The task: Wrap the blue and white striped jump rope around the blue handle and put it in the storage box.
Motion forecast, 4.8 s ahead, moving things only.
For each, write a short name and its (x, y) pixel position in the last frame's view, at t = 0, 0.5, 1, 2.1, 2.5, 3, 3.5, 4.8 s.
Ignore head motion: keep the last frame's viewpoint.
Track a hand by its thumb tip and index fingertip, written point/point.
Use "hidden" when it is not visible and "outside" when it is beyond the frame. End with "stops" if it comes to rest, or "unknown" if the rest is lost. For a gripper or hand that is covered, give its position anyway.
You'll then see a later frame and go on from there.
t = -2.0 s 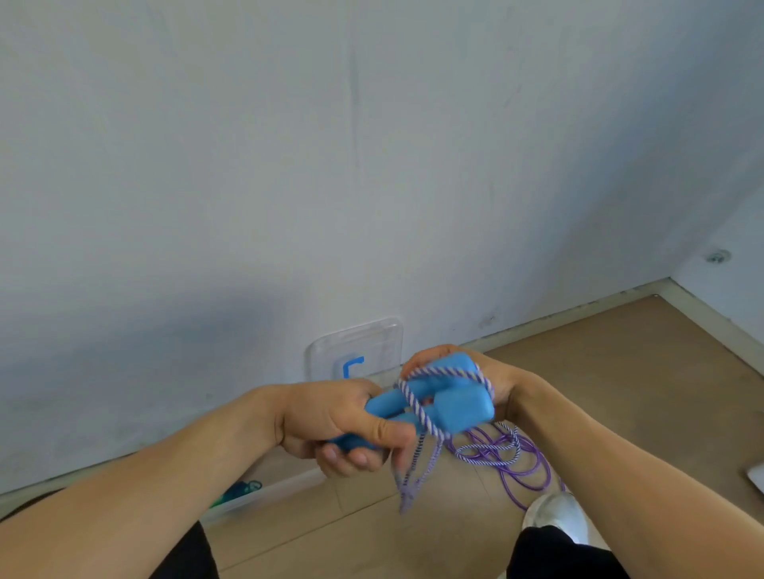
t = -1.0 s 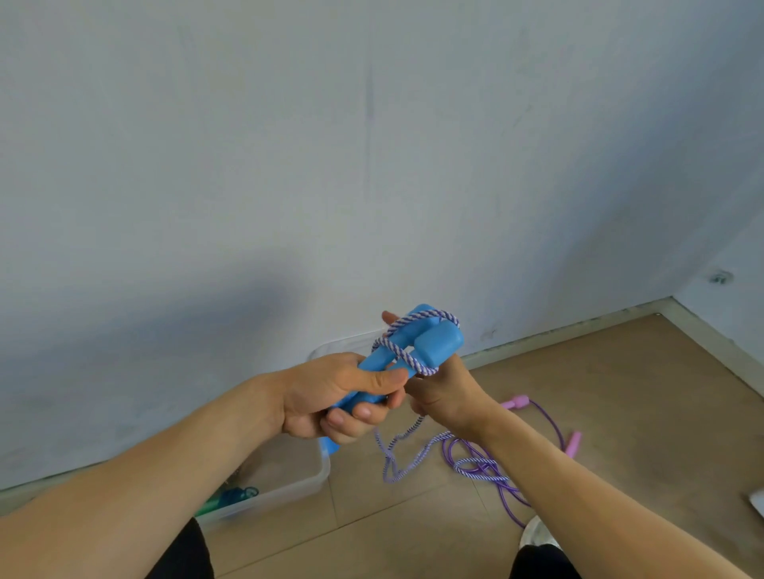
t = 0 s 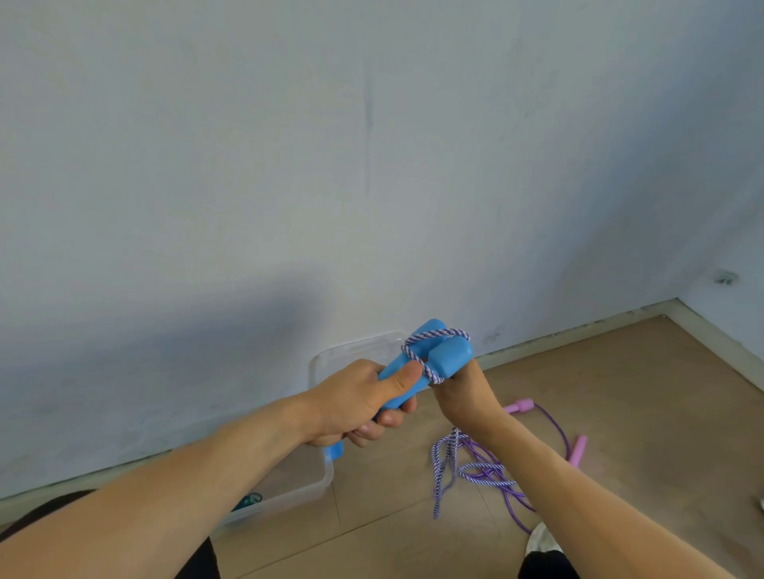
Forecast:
striped jump rope with blue handles: (420, 362) (376, 329) (384, 379) (400, 349) (389, 335) (372, 329) (387, 413) (397, 340)
left hand: (422, 361)/(407, 407) (378, 324)/(373, 371) (383, 374)/(358, 396) (388, 320)/(392, 391) (377, 316)/(391, 366) (360, 310)/(366, 337) (388, 377)/(371, 420) (407, 341)/(399, 342)
right hand: (432, 374)/(435, 384) (410, 368)/(402, 398) (403, 357)/(402, 380) (404, 376)/(381, 364) (395, 348)/(393, 361) (384, 359)/(397, 375) (379, 396)/(364, 394) (402, 372)/(423, 378)

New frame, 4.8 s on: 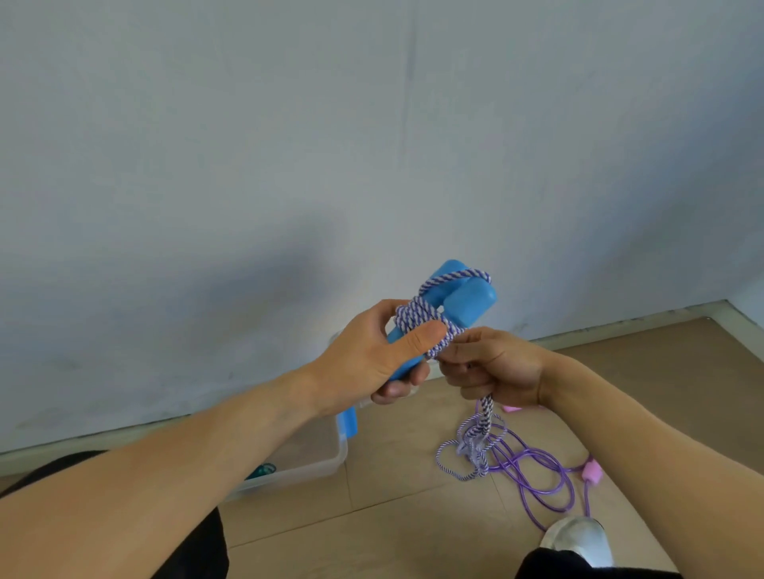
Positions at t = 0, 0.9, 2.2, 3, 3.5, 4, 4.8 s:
striped jump rope with blue handles: (427, 322) (414, 313) (462, 460) (416, 305) (412, 332) (408, 322) (428, 395)
left hand: (441, 323)/(429, 324) (425, 305)/(408, 353) (472, 487)/(445, 483) (413, 289)/(430, 303) (424, 323)/(417, 331) (417, 307)/(411, 339) (455, 346)/(419, 404)
right hand: (430, 357)/(454, 365) (427, 348)/(424, 384) (428, 401)/(436, 401) (428, 349)/(427, 366) (426, 364)/(429, 395) (448, 348)/(449, 374) (434, 361)/(458, 386)

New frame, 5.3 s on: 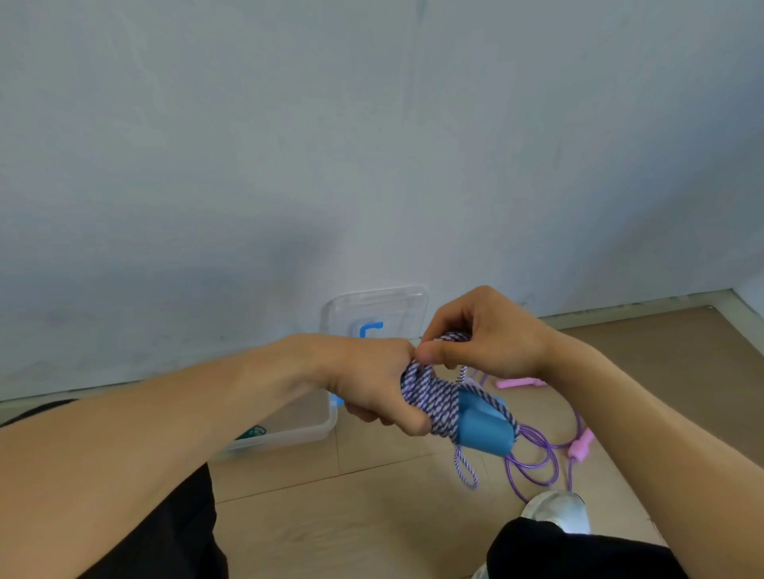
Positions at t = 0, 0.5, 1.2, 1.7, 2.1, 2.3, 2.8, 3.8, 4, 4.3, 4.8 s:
striped jump rope with blue handles: (432, 404) (421, 373) (448, 378) (447, 318) (422, 293) (409, 288) (407, 308) (446, 398) (454, 367) (436, 319) (402, 280)
left hand: (421, 425)/(413, 412) (428, 410)/(403, 390) (441, 415)/(450, 336) (447, 344)/(461, 307) (430, 311)/(414, 301) (417, 309)/(399, 299) (418, 335)/(387, 306) (450, 430)/(451, 386) (466, 400)/(473, 288) (455, 343)/(449, 279) (425, 292)/(386, 261)
right hand: (414, 354)/(422, 356) (442, 355)/(442, 354) (443, 324)/(444, 329) (427, 335)/(418, 324) (422, 322)/(422, 323) (419, 311)/(415, 338) (414, 338)/(427, 364) (445, 357)/(457, 362) (484, 329)/(464, 326) (424, 344)/(422, 335) (418, 295)/(422, 325)

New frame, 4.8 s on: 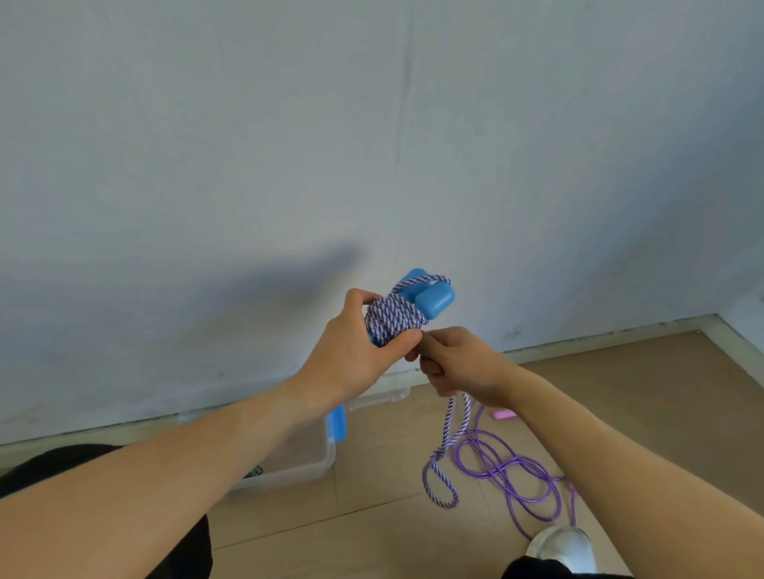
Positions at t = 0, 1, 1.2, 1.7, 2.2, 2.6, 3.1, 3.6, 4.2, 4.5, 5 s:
striped jump rope with blue handles: (396, 318) (423, 414) (431, 426) (436, 387) (396, 320) (399, 319) (402, 337) (398, 357) (397, 352) (397, 353) (364, 368)
left hand: (418, 329)/(381, 300) (426, 434)/(419, 395) (434, 442)/(445, 411) (447, 392)/(431, 364) (388, 289)/(378, 302) (395, 292)/(392, 302) (426, 343)/(403, 329) (408, 335)/(428, 353) (428, 384)/(404, 360) (421, 397)/(394, 340) (395, 385)/(415, 363)
right hand: (412, 332)/(417, 361) (423, 399)/(450, 411) (444, 402)/(462, 399) (440, 363)/(439, 373) (417, 339)/(402, 356) (428, 327)/(420, 357) (425, 329)/(427, 370) (420, 339)/(435, 379) (415, 367)/(412, 383) (404, 346)/(408, 365) (394, 367)/(392, 366)

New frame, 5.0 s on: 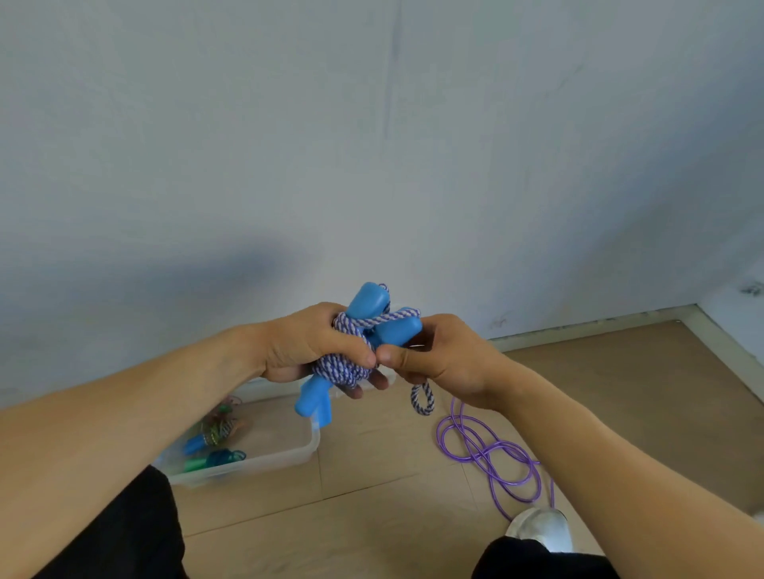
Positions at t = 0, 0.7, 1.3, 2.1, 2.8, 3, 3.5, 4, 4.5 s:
striped jump rope with blue handles: (347, 352) (348, 325) (364, 348) (362, 339) (363, 323) (363, 324) (375, 336) (376, 348) (357, 405)
left hand: (379, 370)/(400, 348) (375, 310)/(372, 310) (395, 335)/(394, 333) (384, 333)/(382, 323) (387, 327)/(384, 311) (389, 329)/(385, 316) (369, 350)/(379, 318) (404, 367)/(392, 329) (390, 363)/(392, 352)
right hand: (378, 352)/(376, 351) (418, 321)/(407, 311) (394, 296)/(391, 277) (405, 305)/(404, 292) (393, 307)/(399, 299) (388, 311)/(404, 297) (396, 345)/(396, 311) (414, 314)/(419, 312) (382, 313)/(382, 313)

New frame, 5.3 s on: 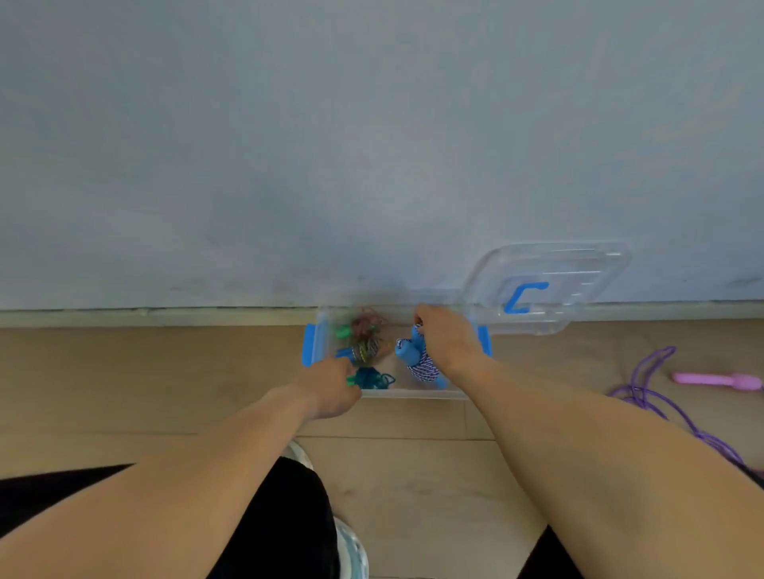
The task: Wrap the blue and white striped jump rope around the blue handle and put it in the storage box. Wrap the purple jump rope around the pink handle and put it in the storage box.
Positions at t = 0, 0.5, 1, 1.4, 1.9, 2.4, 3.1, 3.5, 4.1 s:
purple jump rope with pink handles: (668, 400) (668, 400) (668, 400) (668, 400) (684, 459) (550, 537) (593, 512) (494, 396) (502, 318)
left hand: (358, 382)/(352, 364) (366, 363)/(368, 377) (550, 444)/(546, 457) (599, 415)/(587, 415) (647, 459)/(642, 442) (516, 493)/(513, 504) (592, 439)/(595, 408) (450, 371)/(439, 377) (390, 262)/(377, 285)
right hand: (428, 329)/(425, 327) (428, 349)/(419, 338) (649, 502)/(653, 499) (690, 485)/(739, 470) (674, 424)/(713, 442) (563, 478)/(564, 458) (645, 437)/(651, 418) (538, 353)/(562, 362) outside

